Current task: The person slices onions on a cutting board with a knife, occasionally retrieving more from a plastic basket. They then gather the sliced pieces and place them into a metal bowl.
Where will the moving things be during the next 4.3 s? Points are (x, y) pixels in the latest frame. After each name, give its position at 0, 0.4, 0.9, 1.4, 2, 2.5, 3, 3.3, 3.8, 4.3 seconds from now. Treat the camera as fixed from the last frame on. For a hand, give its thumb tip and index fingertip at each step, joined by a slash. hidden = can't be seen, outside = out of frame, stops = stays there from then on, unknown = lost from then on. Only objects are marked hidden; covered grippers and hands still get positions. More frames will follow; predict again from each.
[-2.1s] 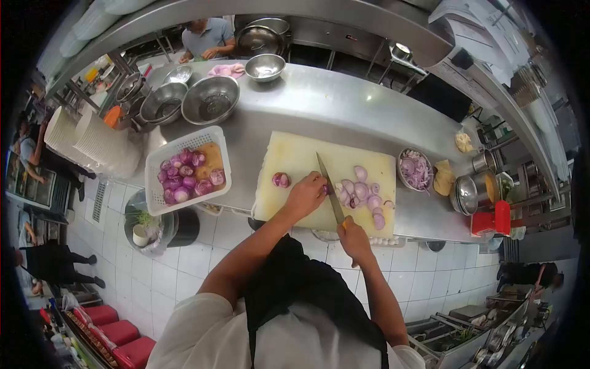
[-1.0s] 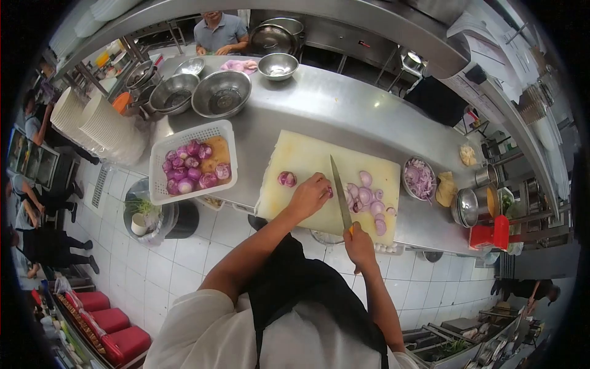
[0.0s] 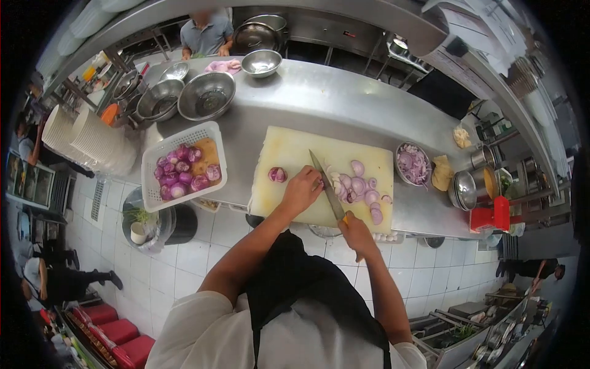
peeled red onion: (277, 174) (277, 174) (277, 174) (277, 174) (277, 174) (290, 179) (303, 183) (312, 188) (319, 187) (320, 187)
left hand: (321, 186)/(319, 179) (320, 186)/(318, 179) (321, 186)/(318, 178) (320, 187)/(318, 177) (320, 182)/(319, 170) (300, 176)/(301, 164) (302, 185)/(299, 175) (310, 192)/(315, 183) (317, 189)/(323, 182) (320, 192)/(322, 187)

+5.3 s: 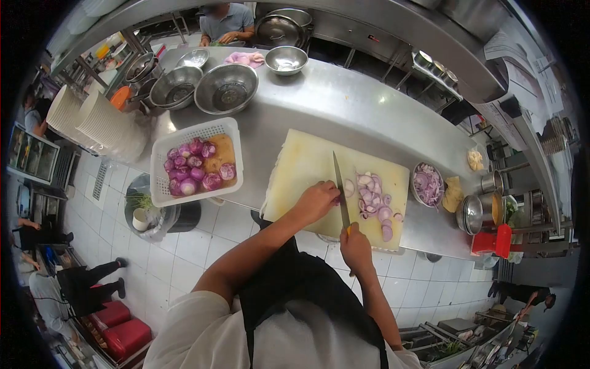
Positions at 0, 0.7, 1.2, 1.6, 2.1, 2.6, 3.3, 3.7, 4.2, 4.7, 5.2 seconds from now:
yellow-handled kitchen knife: (344, 207) (352, 217) (349, 232) (352, 211) (347, 223) (355, 216) (353, 228) (348, 215) (350, 232) (350, 225) (345, 215)
peeled red onion: (336, 196) (339, 188) (337, 189) (338, 189) (339, 189) (334, 182) (337, 189) stops
left hand: (335, 204)/(337, 197) (338, 194)/(341, 188) (336, 194)/(341, 187) (336, 192)/(341, 186) (336, 191)/(340, 184) (336, 184)/(329, 178) (337, 194)/(340, 189) stops
right hand: (343, 230)/(351, 230) (354, 241)/(361, 242) (347, 254)/(355, 255) (347, 235)/(355, 237) (345, 249)/(352, 251) (354, 239)/(361, 241) (353, 255)/(359, 254) (348, 239)/(353, 239) (350, 258)/(356, 258) (350, 250)/(357, 251) (346, 237)/(351, 238)

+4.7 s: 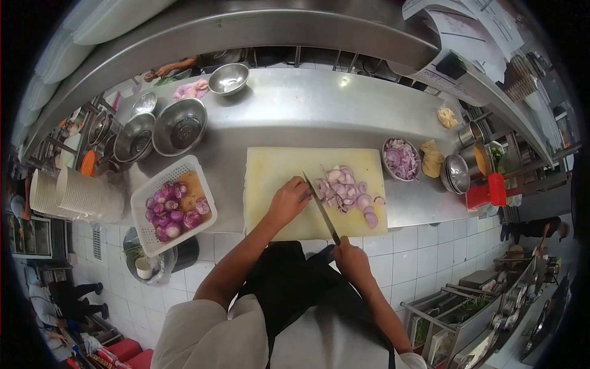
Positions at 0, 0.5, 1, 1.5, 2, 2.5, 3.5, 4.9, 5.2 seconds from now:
yellow-handled kitchen knife: (330, 224) (324, 215) (331, 227) (326, 216) (329, 224) (330, 215) (322, 219) (379, 229) (379, 227)
left hand: (310, 197)/(307, 191) (308, 198)/(307, 191) (309, 198)/(307, 189) (309, 197)/(307, 190) (308, 197)/(306, 190) (307, 198)/(306, 190) (308, 199)/(306, 188) (356, 213)/(377, 207) (367, 224)/(387, 221)
right hand: (336, 249)/(344, 247) (330, 236)/(336, 235) (339, 255)/(347, 253) (332, 237)/(337, 236) (337, 251)/(344, 249) (336, 238)/(341, 237) (330, 242)/(336, 240) (383, 247)/(394, 241) (376, 234)/(389, 228)

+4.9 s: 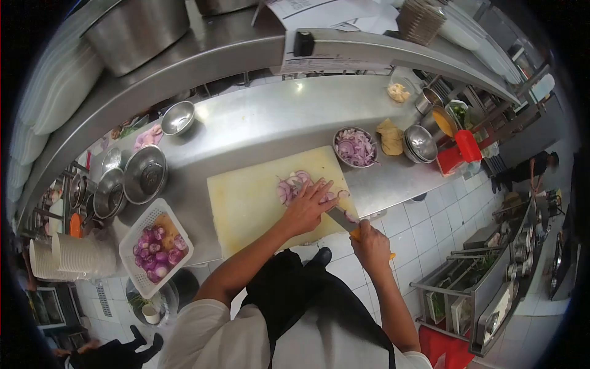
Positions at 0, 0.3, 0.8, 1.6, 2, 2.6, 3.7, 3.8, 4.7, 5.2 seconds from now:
yellow-handled kitchen knife: (345, 221) (344, 220) (353, 217) (349, 232) (330, 216) (326, 215) (296, 225) (297, 228) (299, 236) (295, 232)
peeled red onion: (181, 242) (181, 242) (181, 242) (181, 242) (181, 242) (181, 242) (267, 215) (273, 211) (270, 211) (275, 214)
left hand: (319, 212)/(337, 201) (331, 221)/(351, 212) (318, 209)/(331, 194) (310, 215)/(292, 181) (313, 210)/(299, 176) (225, 219)/(225, 207) (268, 221)/(264, 203) (273, 221)/(269, 204) (273, 211)/(265, 207) (281, 221)/(273, 207)
right hand: (354, 238)/(363, 229) (344, 227)/(354, 218) (361, 237)/(373, 227) (345, 259)/(352, 251) (330, 236)/(336, 227) (331, 241)/(331, 238) (306, 250)/(311, 245) (309, 255)/(314, 248) (312, 263)/(320, 260) (305, 252)/(312, 250)

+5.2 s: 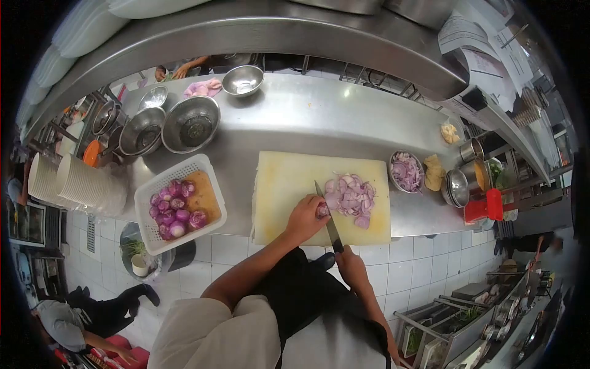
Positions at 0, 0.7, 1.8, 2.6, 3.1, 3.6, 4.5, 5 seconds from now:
yellow-handled kitchen knife: (333, 232) (340, 234) (337, 247) (334, 240) (335, 239) (334, 228) (338, 227) (331, 234)
peeled red onion: (322, 209) (316, 205) stops
left hand: (326, 218)/(324, 202) (316, 212)/(318, 202) (317, 211)/(320, 203) (318, 211)/(319, 203) (318, 209)/(317, 205) (317, 210)/(317, 204) (314, 206)/(313, 197) (314, 209)/(315, 198)
right hand: (337, 254)/(344, 254) (342, 259)/(348, 258) (342, 277)/(348, 277) (338, 267)/(344, 267) (340, 267)/(346, 266) (336, 254)/(343, 253) (341, 251)/(348, 251) (334, 259)/(340, 259)

